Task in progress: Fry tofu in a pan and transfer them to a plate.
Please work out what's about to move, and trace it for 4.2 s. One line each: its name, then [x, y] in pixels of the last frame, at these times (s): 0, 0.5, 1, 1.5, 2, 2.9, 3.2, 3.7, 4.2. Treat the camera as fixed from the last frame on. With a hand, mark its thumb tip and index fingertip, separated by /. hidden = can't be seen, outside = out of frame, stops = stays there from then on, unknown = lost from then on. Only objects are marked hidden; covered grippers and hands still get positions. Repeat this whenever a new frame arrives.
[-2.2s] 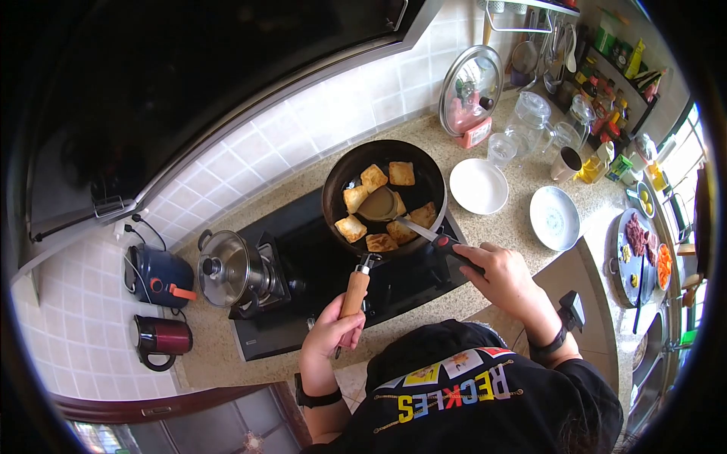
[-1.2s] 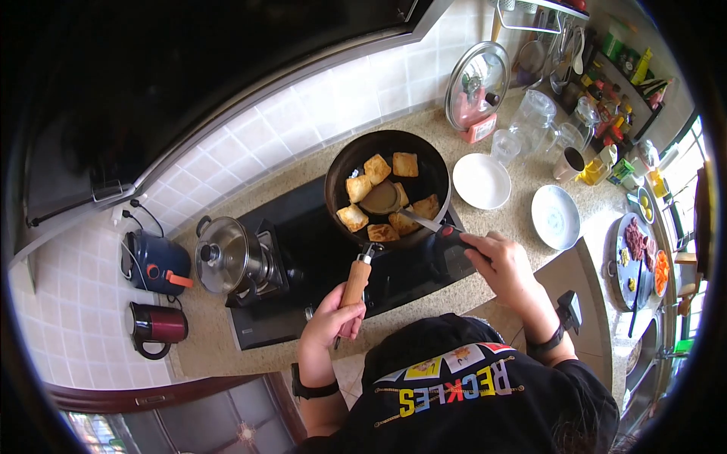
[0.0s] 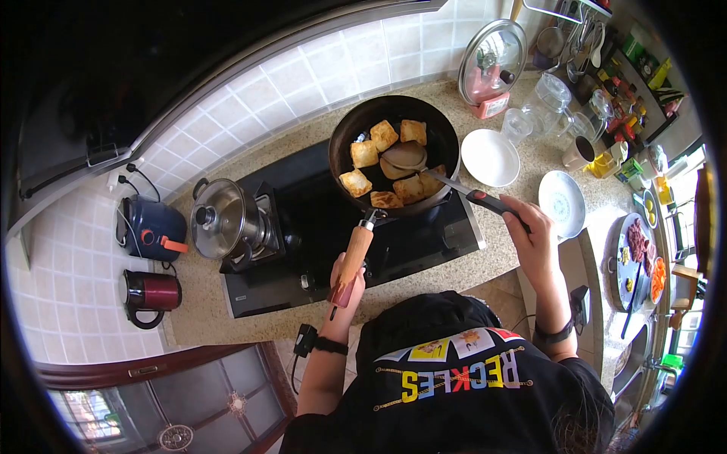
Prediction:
spatula with black and red handle: [452, 183] [448, 183] [450, 180] [446, 183] [445, 172] [444, 156] [443, 170] [464, 148] [454, 148]
left hand: [360, 267]/[350, 257] [355, 267]/[355, 256] [349, 264]/[347, 259] [356, 264]/[344, 245] [365, 270]/[347, 242] [354, 267]/[339, 238] stops
right hand: [507, 214]/[505, 196] [504, 211]/[502, 191] [508, 205]/[507, 185] [496, 201]/[496, 193] [500, 190]/[494, 175] [503, 170]/[497, 157] [497, 185]/[492, 172] [512, 147]/[500, 137] [500, 152]/[492, 145]

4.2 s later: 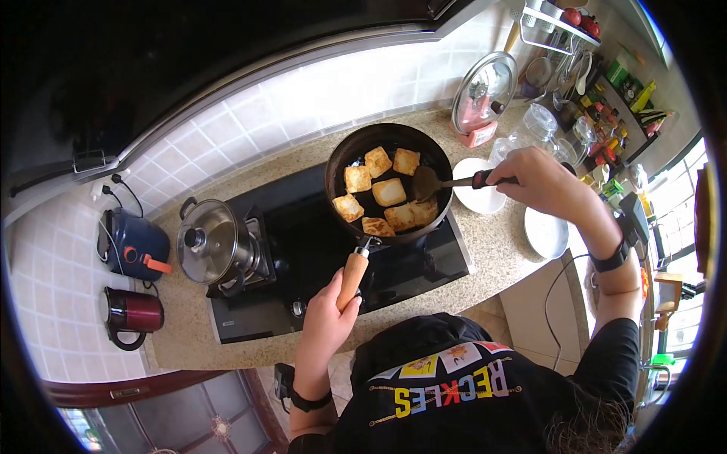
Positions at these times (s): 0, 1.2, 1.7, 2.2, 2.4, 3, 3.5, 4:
spatula with black and red handle: [461, 182] [455, 197] [451, 214] [444, 223] [440, 227] [446, 191] [426, 177] [427, 171]
right hand: [504, 186]/[496, 179] [499, 201]/[490, 195] [485, 226]/[478, 219] [471, 233]/[467, 225] [465, 247]/[459, 235] [492, 215]/[483, 201] [464, 207]/[457, 192] [470, 209]/[457, 194]

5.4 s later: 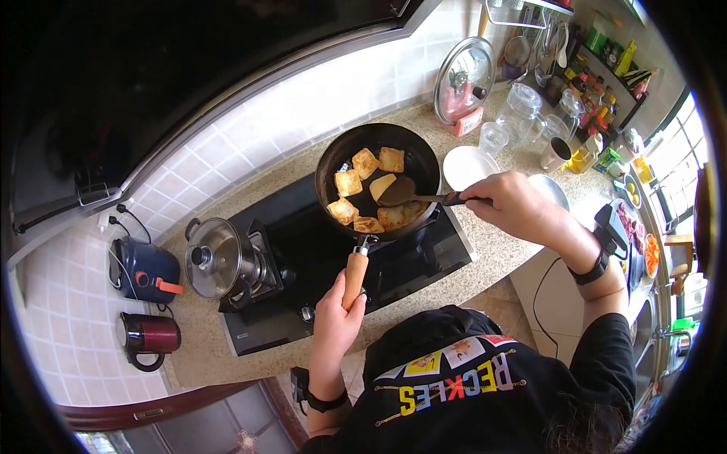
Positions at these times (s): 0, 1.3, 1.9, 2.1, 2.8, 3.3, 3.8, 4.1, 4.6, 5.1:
spatula with black and red handle: [432, 199] [427, 198] [427, 199] [427, 199] [427, 200] [427, 201] [423, 157] [426, 169] [434, 158] [446, 160]
left hand: [363, 294]/[346, 268] [363, 293]/[345, 268] [363, 293]/[346, 268] [363, 293]/[346, 268] [363, 294]/[346, 268] [363, 293]/[345, 268] [363, 293]/[347, 268] [364, 295]/[350, 271] [363, 295]/[372, 279] [378, 299]/[375, 286]

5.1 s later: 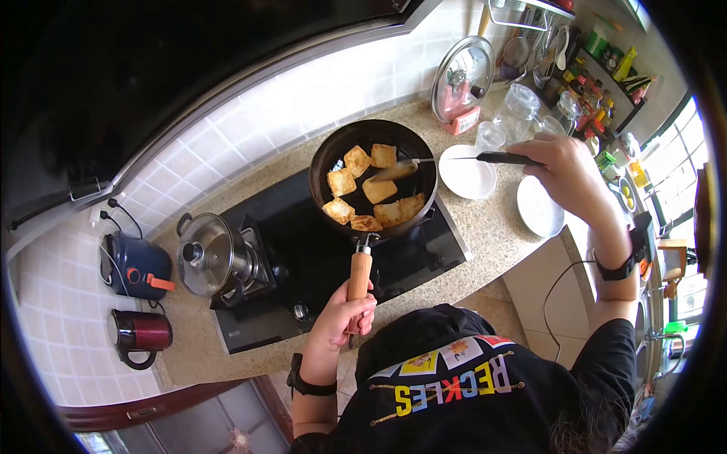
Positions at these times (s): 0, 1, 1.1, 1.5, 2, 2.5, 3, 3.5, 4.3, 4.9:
spatula with black and red handle: [448, 159] [413, 133] [415, 127] [423, 136] [433, 148] [426, 188] [424, 204] [410, 207] [420, 204] [431, 202]
fried tofu square: [387, 213] [387, 213] [387, 213] [387, 213] [385, 210] [373, 228] [354, 222] [335, 198] [352, 190] [366, 192]
fried tofu square: [411, 207] [411, 207] [411, 207] [411, 207] [383, 201] [370, 225] [356, 224] [341, 193] [364, 199] [376, 199]
left hand: [375, 299]/[371, 285] [378, 299]/[374, 286] [380, 300]/[375, 286] [387, 308]/[380, 293] [389, 310]/[382, 291] [390, 309]/[382, 293] [395, 309]/[385, 290] [396, 310]/[383, 289] [400, 314]/[390, 295] [397, 311]/[385, 291]
right hand: [532, 171]/[518, 148] [470, 126]/[461, 116] [458, 115]/[453, 109] [456, 97]/[467, 92] [478, 114]/[490, 113] [480, 161]/[483, 163] [477, 180]/[487, 184] [465, 208]/[463, 215] [474, 205]/[473, 211] [488, 208]/[484, 210]

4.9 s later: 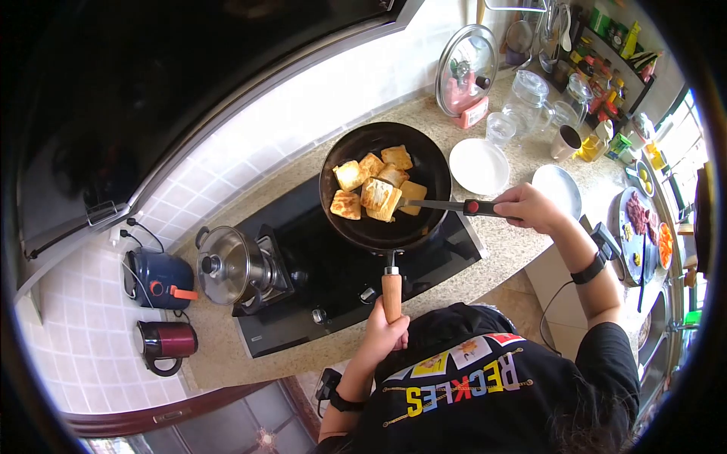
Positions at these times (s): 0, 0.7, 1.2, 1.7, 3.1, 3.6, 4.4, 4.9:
spatula with black and red handle: [438, 204] [527, 172] [524, 171] [530, 142] [445, 156] [435, 150] [420, 157] [423, 145]
fried tofu square: [376, 195] [478, 139] [467, 165] stops
fried tofu square: [385, 203] [484, 150] [481, 171] stops
right hand: [496, 207]/[493, 209] [575, 196]/[571, 197] [554, 187]/[556, 188] [587, 178]/[583, 173] [504, 187]/[501, 173] [493, 172]/[493, 163] [495, 142]/[497, 138] [477, 144]/[484, 137]

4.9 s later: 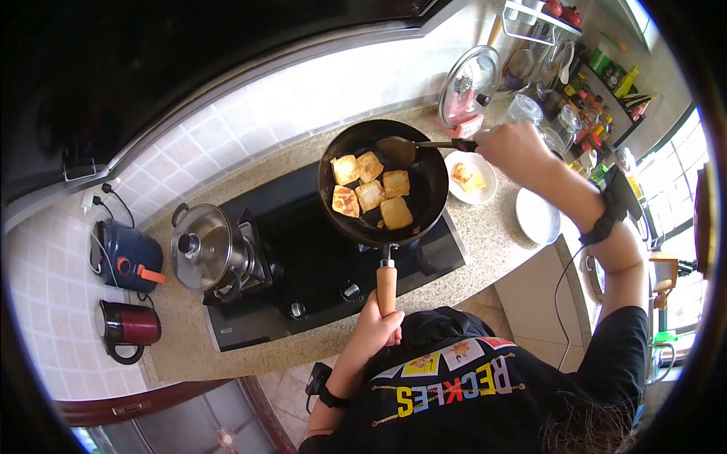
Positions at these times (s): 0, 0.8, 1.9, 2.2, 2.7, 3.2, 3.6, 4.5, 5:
black frying pan with wooden handle: [383, 183] [383, 182] [383, 182] [384, 182] [383, 182] [383, 182] [385, 181] [402, 176] [401, 176]
spatula with black and red handle: [436, 144] [448, 170] [451, 175] [435, 190] [437, 202] [449, 178] [433, 169] [429, 184] [424, 191]
fried tofu square: [395, 183] [386, 196] [367, 203] [358, 204] stops
right hand: [487, 150]/[494, 145] [496, 143]/[502, 147] [502, 157]/[506, 156] [487, 179]/[494, 184] [491, 190]/[503, 202] [500, 157]/[511, 161] [481, 161]/[490, 165] [474, 203]/[480, 206] [468, 210]/[473, 220]

